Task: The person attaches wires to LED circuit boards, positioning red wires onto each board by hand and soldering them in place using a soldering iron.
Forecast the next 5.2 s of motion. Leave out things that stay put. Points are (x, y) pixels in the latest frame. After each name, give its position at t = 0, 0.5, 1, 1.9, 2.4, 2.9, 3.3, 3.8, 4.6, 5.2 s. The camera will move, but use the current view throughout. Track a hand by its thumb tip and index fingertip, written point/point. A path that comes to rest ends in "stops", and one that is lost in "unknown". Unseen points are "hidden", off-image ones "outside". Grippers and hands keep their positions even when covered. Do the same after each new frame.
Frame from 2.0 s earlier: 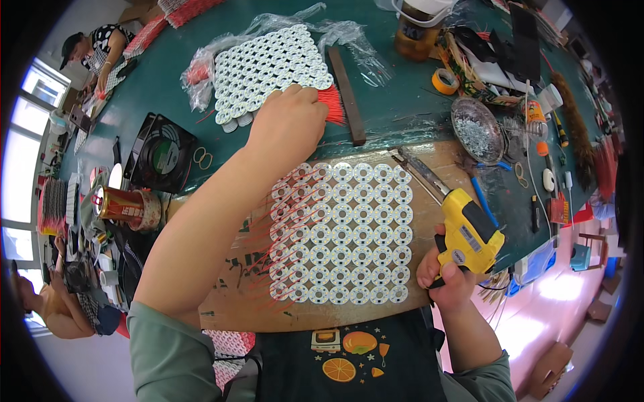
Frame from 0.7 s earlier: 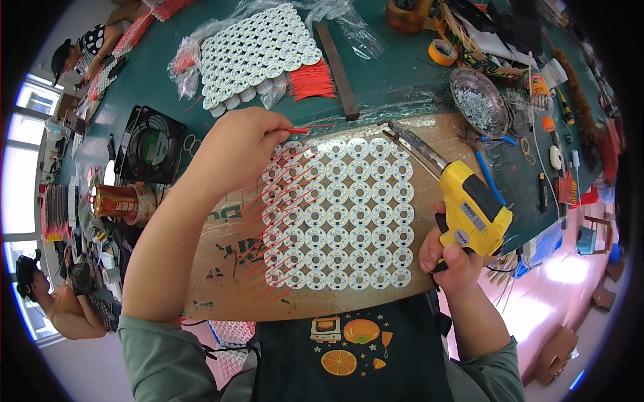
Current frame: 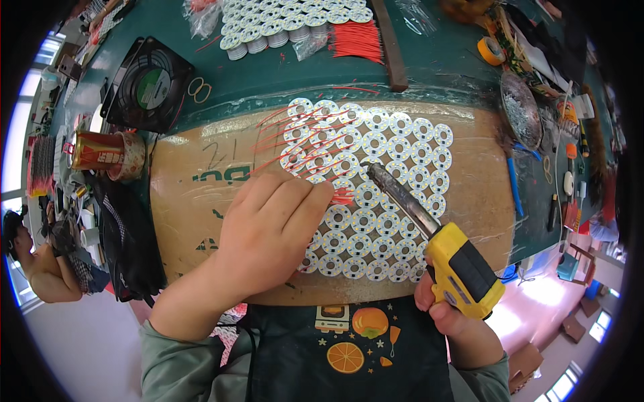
yellow soldering gun: (453, 259) (448, 268) (451, 269) (454, 269) (456, 275) (451, 275) (448, 274) (458, 276) (445, 288) (444, 286)
small bunch of red wires: (341, 196) (338, 194) (343, 209) (340, 205) (346, 208) (344, 207) (343, 206) (347, 217) (332, 222) (334, 221)
left hand: (303, 213)/(324, 183) (308, 216)/(326, 186) (310, 226)/(331, 196) (308, 220)/(326, 195) (314, 228)/(331, 199) (313, 229)/(331, 199) (314, 227)/(331, 199) (311, 229)/(329, 201) (302, 242)/(322, 217) (306, 241)/(324, 216)
right hand: (425, 304)/(422, 286) (416, 313)/(420, 300) (421, 315)/(423, 303) (423, 317)/(420, 289) (430, 325)/(429, 289) (423, 318)/(422, 298) (422, 317)/(419, 290) (433, 318)/(427, 300) (420, 330)/(424, 321) (413, 329)/(424, 324)

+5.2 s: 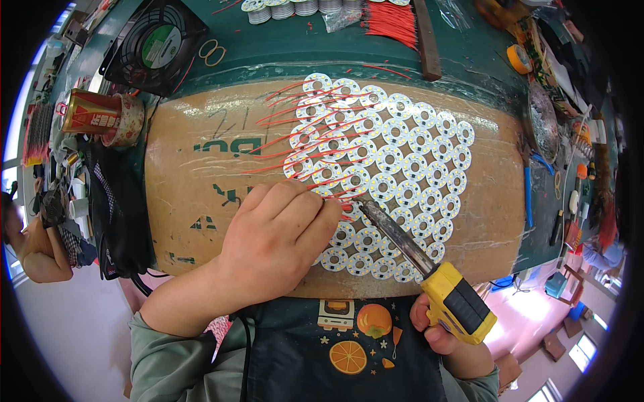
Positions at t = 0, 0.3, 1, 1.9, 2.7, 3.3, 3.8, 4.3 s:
yellow soldering gun: (448, 290) (447, 291) (450, 291) (455, 286) (445, 300) (446, 302) (444, 301) (443, 307)
small bunch of red wires: (345, 210) (344, 210) (343, 211) (339, 214) (345, 226) (347, 225) (345, 226) (335, 243)
left hand: (312, 229)/(336, 203) (314, 232)/(331, 205) (309, 231)/(331, 206) (307, 228)/(325, 202) (313, 238)/(338, 221) (313, 239)/(337, 221) (312, 242)/(333, 222) (300, 259)/(325, 243)
right hand: (413, 332)/(422, 327) (412, 332)/(421, 327) (418, 331)/(424, 325) (420, 328)/(422, 317) (410, 339)/(420, 330) (411, 341)/(421, 334) (411, 340)/(421, 332) (411, 347)/(420, 336)

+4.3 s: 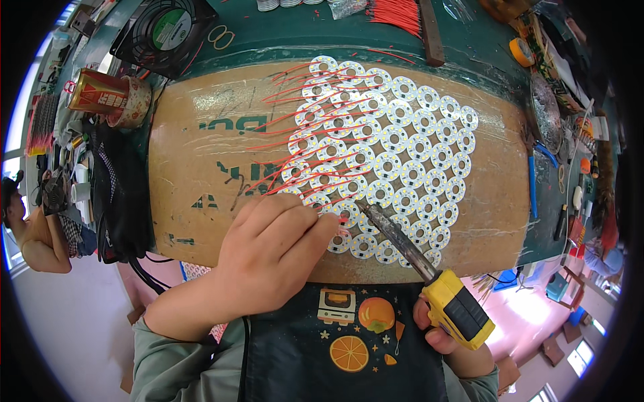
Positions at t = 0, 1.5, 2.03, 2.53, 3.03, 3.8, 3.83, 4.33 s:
yellow soldering gun: (449, 296) (452, 305) (448, 304) (447, 303) (457, 313) (438, 308) (438, 308) (446, 310)
small bunch of red wires: (340, 222) (351, 230) (349, 228) (350, 229) (346, 241) (335, 244) stops
left hand: (304, 239)/(330, 221) (316, 245)/(335, 224) (320, 241)/(341, 223) (319, 242)/(342, 224) (310, 248)/(333, 231) (303, 253)/(325, 239) stops
right hand: (415, 337)/(425, 326) (421, 345)/(426, 331) (413, 345)/(416, 324) (412, 343)/(418, 325) (426, 355)/(426, 324) (405, 349)/(413, 321) (406, 349)/(413, 320) (416, 350)/(422, 333)

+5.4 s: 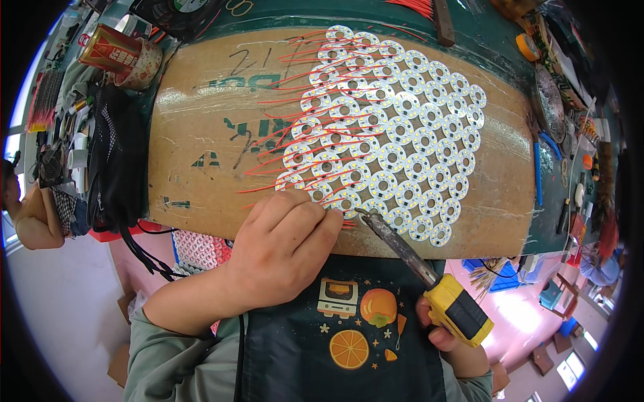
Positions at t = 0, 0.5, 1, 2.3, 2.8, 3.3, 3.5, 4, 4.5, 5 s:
small bunch of red wires: (348, 223) (330, 221) (355, 211) (348, 206) (348, 205) (348, 205) (347, 205) (351, 211) (355, 217) (354, 217)
left hand: (318, 236)/(336, 214) (296, 226)/(320, 207) (320, 227)/(347, 208) (319, 220)/(340, 206) (318, 220)/(341, 205) unknown
right hand: (418, 336)/(424, 322) (430, 335)/(430, 320) (427, 334)/(430, 321) (419, 335)/(428, 324) (417, 333)/(425, 322) (419, 335)/(427, 322) (417, 335)/(421, 313) (421, 340)/(424, 319) (418, 341)/(418, 309) (418, 340)/(418, 311)

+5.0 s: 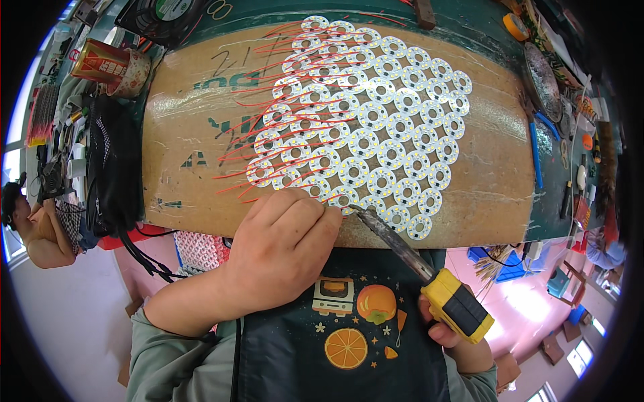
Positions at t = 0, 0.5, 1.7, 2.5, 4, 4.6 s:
yellow soldering gun: (447, 293) (461, 287) (445, 277) (503, 251) (516, 217) (467, 259)
panel of round white LED boards: (367, 117) (358, 118) (338, 117) stops
small bunch of red wires: (343, 209) (320, 208) (339, 189) hidden hidden hidden
single red wire: hidden hidden hidden hidden (226, 92) (313, 173)
left hand: (314, 229)/(338, 212) (297, 225)/(318, 212) (313, 202)/(330, 185) (302, 173)/(306, 159) (204, 98)/(201, 90) (281, 183)/(303, 170)
right hand: (419, 334)/(419, 305) (430, 327)/(430, 311) (413, 318)/(425, 313) (473, 307)/(467, 232) (493, 268)/(473, 202) (437, 308)/(432, 282)

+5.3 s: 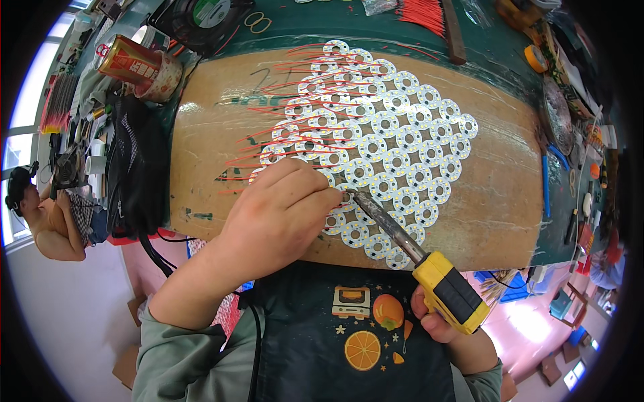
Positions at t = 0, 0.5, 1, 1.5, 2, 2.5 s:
yellow soldering gun: (441, 280) (455, 277) (442, 271) (494, 266) (577, 213) (555, 199)
panel of round white LED boards: (372, 147) (372, 147) (372, 147) (373, 147) (384, 153) (415, 160)
left hand: (316, 209)/(338, 194) (317, 206)/(338, 193) (316, 207)/(337, 194) (314, 209)/(336, 197) (334, 232)/(358, 181) (396, 125)/(403, 100)
right hand: (411, 321)/(412, 312) (429, 320)/(428, 312) (414, 317)/(420, 309) (470, 318)/(460, 264) (565, 224)/(558, 195) (539, 223)/(531, 187)

